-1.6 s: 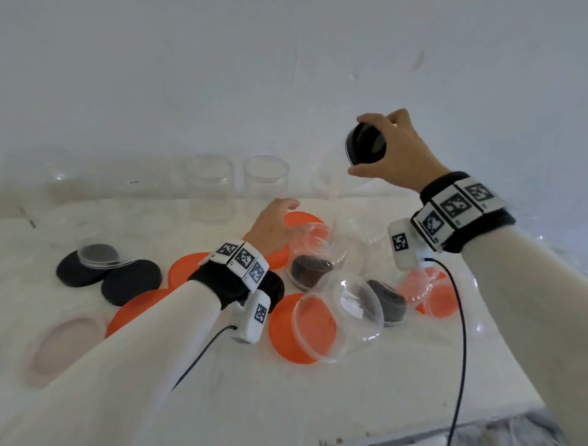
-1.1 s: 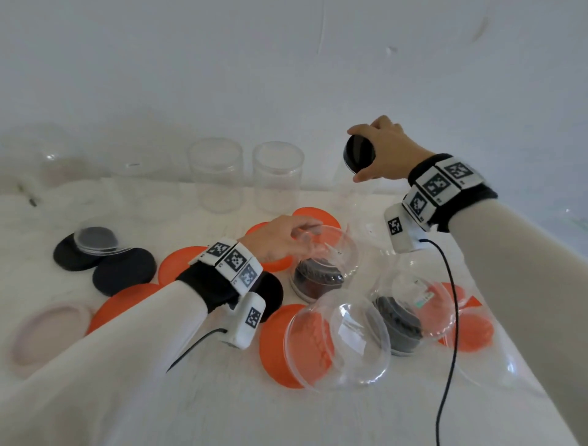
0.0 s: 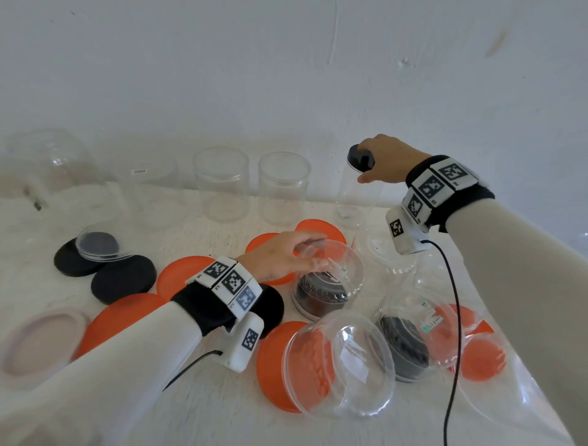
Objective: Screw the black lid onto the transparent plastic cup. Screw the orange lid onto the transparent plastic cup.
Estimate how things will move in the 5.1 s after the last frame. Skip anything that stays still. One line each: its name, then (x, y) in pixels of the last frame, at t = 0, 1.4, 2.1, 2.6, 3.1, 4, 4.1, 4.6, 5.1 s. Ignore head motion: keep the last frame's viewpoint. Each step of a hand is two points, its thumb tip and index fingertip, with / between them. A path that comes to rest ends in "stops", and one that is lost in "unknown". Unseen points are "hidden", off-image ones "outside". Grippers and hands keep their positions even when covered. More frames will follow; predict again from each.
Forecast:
transparent plastic cup: (339, 365) (358, 318) (375, 286) (330, 317) (278, 358) (285, 370) (285, 370) (272, 376) (273, 375)
orange lid: (293, 366) (293, 366) (303, 368) (211, 323) (216, 332) (286, 364) (285, 364) (266, 373) (267, 378)
left hand: (330, 264)/(327, 234) (275, 419)/(310, 329) (297, 418)/(318, 334) (222, 388)/(211, 280) (218, 407)/(220, 280) (293, 430)/(289, 322) (293, 437)/(290, 321) (261, 440)/(249, 299) (257, 420)/(271, 334)
right hand: (358, 177)/(361, 148) (369, 387)/(353, 289) (379, 379)/(408, 257) (329, 419)/(358, 295) outside/(295, 330) (277, 424)/(298, 326) (279, 431)/(297, 323) (254, 437)/(251, 302) (295, 431)/(220, 343)

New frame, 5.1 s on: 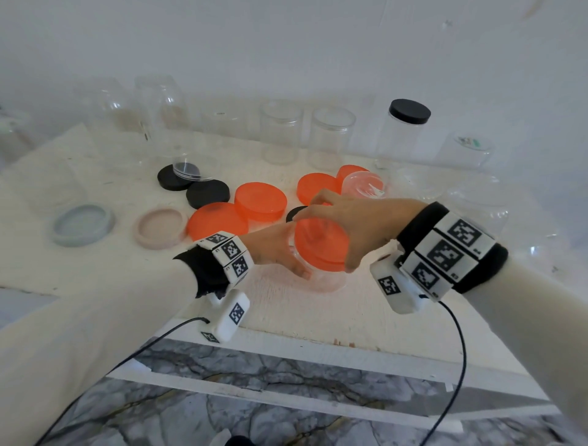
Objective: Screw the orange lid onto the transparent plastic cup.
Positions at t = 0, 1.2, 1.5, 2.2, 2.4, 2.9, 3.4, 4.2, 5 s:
transparent plastic cup: (321, 265) (324, 264) (325, 264) (324, 265) (324, 264) (326, 266) (310, 226) (272, 149) (264, 163)
orange lid: (324, 244) (328, 242) (329, 242) (327, 244) (327, 243) (330, 245) (324, 221) (281, 143) (265, 144)
left hand: (313, 278)/(323, 230) (312, 278)/(324, 227) (311, 276)/(325, 229) (310, 278)/(323, 228) (313, 278)/(324, 227) (309, 278)/(320, 227) (287, 255)/(296, 209) (244, 239)/(235, 206) (245, 238)/(234, 206)
right hand: (345, 272)/(293, 218) (308, 267)/(301, 214) (301, 254)/(302, 209) (315, 268)/(287, 222) (314, 269)/(289, 212) (324, 277)/(289, 221) (330, 255)/(291, 193) (269, 160)/(277, 112) (259, 158)/(261, 140)

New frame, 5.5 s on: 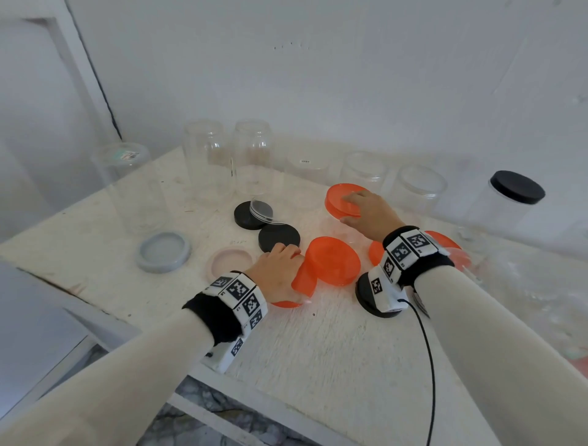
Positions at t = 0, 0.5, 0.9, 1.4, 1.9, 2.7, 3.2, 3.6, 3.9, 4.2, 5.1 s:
transparent plastic cup: (475, 292) (475, 292) (475, 292) (466, 314) (442, 295) (345, 318) (357, 338) (358, 346) (358, 347) (347, 342) (335, 336)
orange lid: (288, 280) (288, 280) (288, 280) (293, 285) (290, 278) (296, 266) (342, 291) (360, 310) (359, 311) (347, 306) (340, 311)
left hand: (313, 300)/(305, 259) (312, 300)/(304, 258) (312, 300)/(304, 256) (307, 309)/(305, 256) (305, 308)/(302, 249) (308, 291)/(300, 224) (349, 319)/(348, 252) (360, 342)/(367, 274) (356, 351)/(369, 273) (324, 354)/(330, 256) (323, 342)/(337, 280)
right hand: (341, 217)/(343, 194) (383, 241)/(388, 204) (437, 307)/(436, 242) (448, 322)/(425, 250) (423, 305)/(433, 235) (335, 342)/(349, 269) (347, 347)/(351, 288) (346, 346)/(352, 285) (347, 349)/(354, 283) (355, 344)/(348, 249) (340, 344)/(299, 274)

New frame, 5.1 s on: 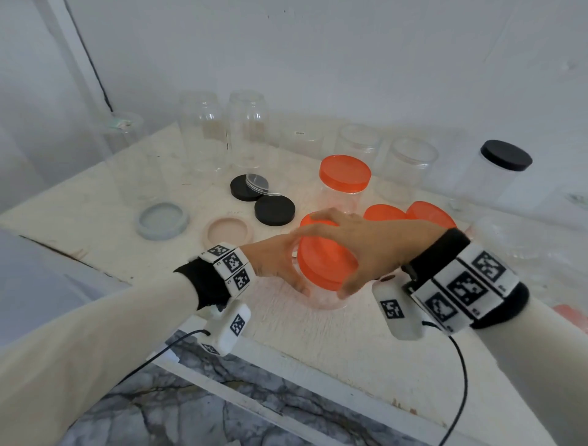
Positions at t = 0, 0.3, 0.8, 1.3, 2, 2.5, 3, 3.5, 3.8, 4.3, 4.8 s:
transparent plastic cup: (341, 195) (341, 195) (341, 195) (341, 195) (341, 195) (341, 195) (341, 195) (341, 195) (341, 195) (343, 190) (328, 190)
orange lid: (345, 173) (345, 173) (345, 173) (345, 173) (345, 173) (345, 173) (345, 173) (345, 173) (345, 173) (345, 171) (329, 171)
transparent plastic cup: (324, 280) (326, 279) (326, 280) (326, 281) (326, 281) (327, 282) (326, 282) (345, 255) (386, 213) (393, 177) (376, 173)
orange lid: (330, 259) (331, 259) (330, 260) (330, 261) (330, 261) (331, 262) (330, 262) (360, 247) (416, 209) (414, 179) (395, 174)
left hand: (316, 296)/(330, 243) (315, 295)/(328, 243) (311, 292)/(328, 241) (311, 294)/(327, 243) (311, 293)/(325, 243) (310, 294)/(327, 251) (312, 296)/(322, 250) (324, 264)/(340, 223) (337, 202)/(343, 184) (353, 189)/(360, 164) (339, 189)/(343, 163)
right hand: (331, 294)/(293, 233) (309, 271)/(308, 221) (326, 291)/(291, 233) (337, 292)/(288, 246) (319, 287)/(296, 227) (342, 301)/(290, 240) (330, 298)/(297, 234) (350, 288)/(339, 204) (383, 242)/(413, 173) (389, 199)/(422, 149) (375, 197)/(399, 147)

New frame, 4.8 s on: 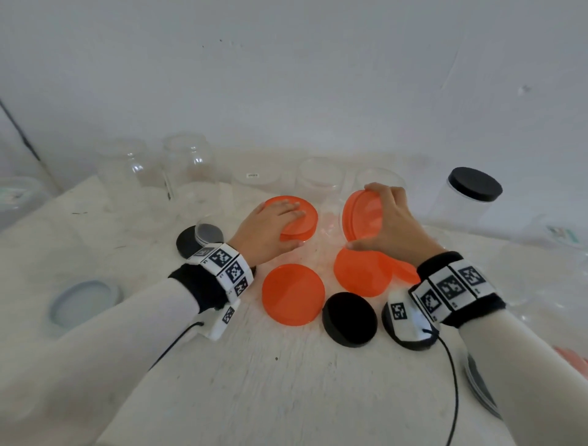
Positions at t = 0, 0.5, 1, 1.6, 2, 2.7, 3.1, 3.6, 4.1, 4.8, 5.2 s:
transparent plastic cup: (343, 219) (343, 229) (345, 243) stops
orange lid: (364, 217) (357, 222) stops
transparent plastic cup: hidden hidden hidden hidden (463, 284) (463, 284) (463, 284) (463, 284) (467, 281) (399, 275) (315, 306)
orange lid: (404, 268) (404, 268) (404, 268) (404, 268) (404, 268) (404, 268) (411, 288) (414, 275) (410, 262) (342, 228) (259, 253)
left hand: (303, 239)/(305, 207) (308, 238)/(310, 206) (311, 237)/(314, 207) (311, 239)/(315, 207) (367, 271)/(379, 246) (412, 297)/(420, 259) (412, 312)/(411, 281) (413, 313)/(423, 246) (412, 299)/(416, 235) (351, 270)/(353, 195) (266, 298)/(277, 215)
right hand: (345, 247)/(365, 186) (350, 253)/(347, 191) (354, 247)/(339, 212) (352, 251)/(344, 212) (434, 265)/(437, 230) (469, 307)/(485, 262) (472, 318)/(478, 271) (476, 302)/(466, 242) (472, 305)/(455, 249) (414, 308)/(417, 238) (317, 375)/(327, 278)

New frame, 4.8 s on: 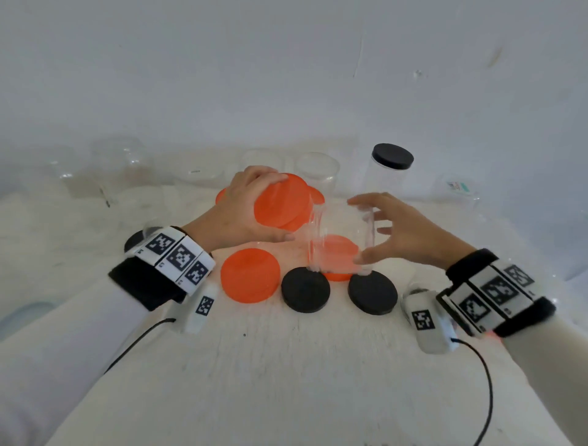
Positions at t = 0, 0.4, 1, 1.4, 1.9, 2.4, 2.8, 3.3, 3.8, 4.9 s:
transparent plastic cup: (341, 239) (273, 280) (243, 310) (246, 325) (244, 337) (225, 341) (229, 335) stops
orange lid: (282, 201) (216, 231) (169, 282) (182, 297) (231, 320) (217, 319) (213, 322) stops
left hand: (294, 235)/(290, 173) (222, 271)/(223, 200) (161, 339)/(186, 246) (170, 358)/(193, 265) (228, 376)/(236, 289) (204, 379)/(205, 267) (203, 376)/(215, 287) (199, 367)/(216, 293) (199, 371)/(218, 297) (200, 367)/(214, 292)
right hand: (352, 260)/(347, 202) (280, 332)/(278, 251) (233, 370)/(241, 286) (233, 373)/(240, 301) (234, 372)/(241, 300) (237, 374)/(248, 273) (199, 373)/(175, 283) (204, 371)/(161, 303) (201, 371)/(157, 313) (183, 372)/(169, 291)

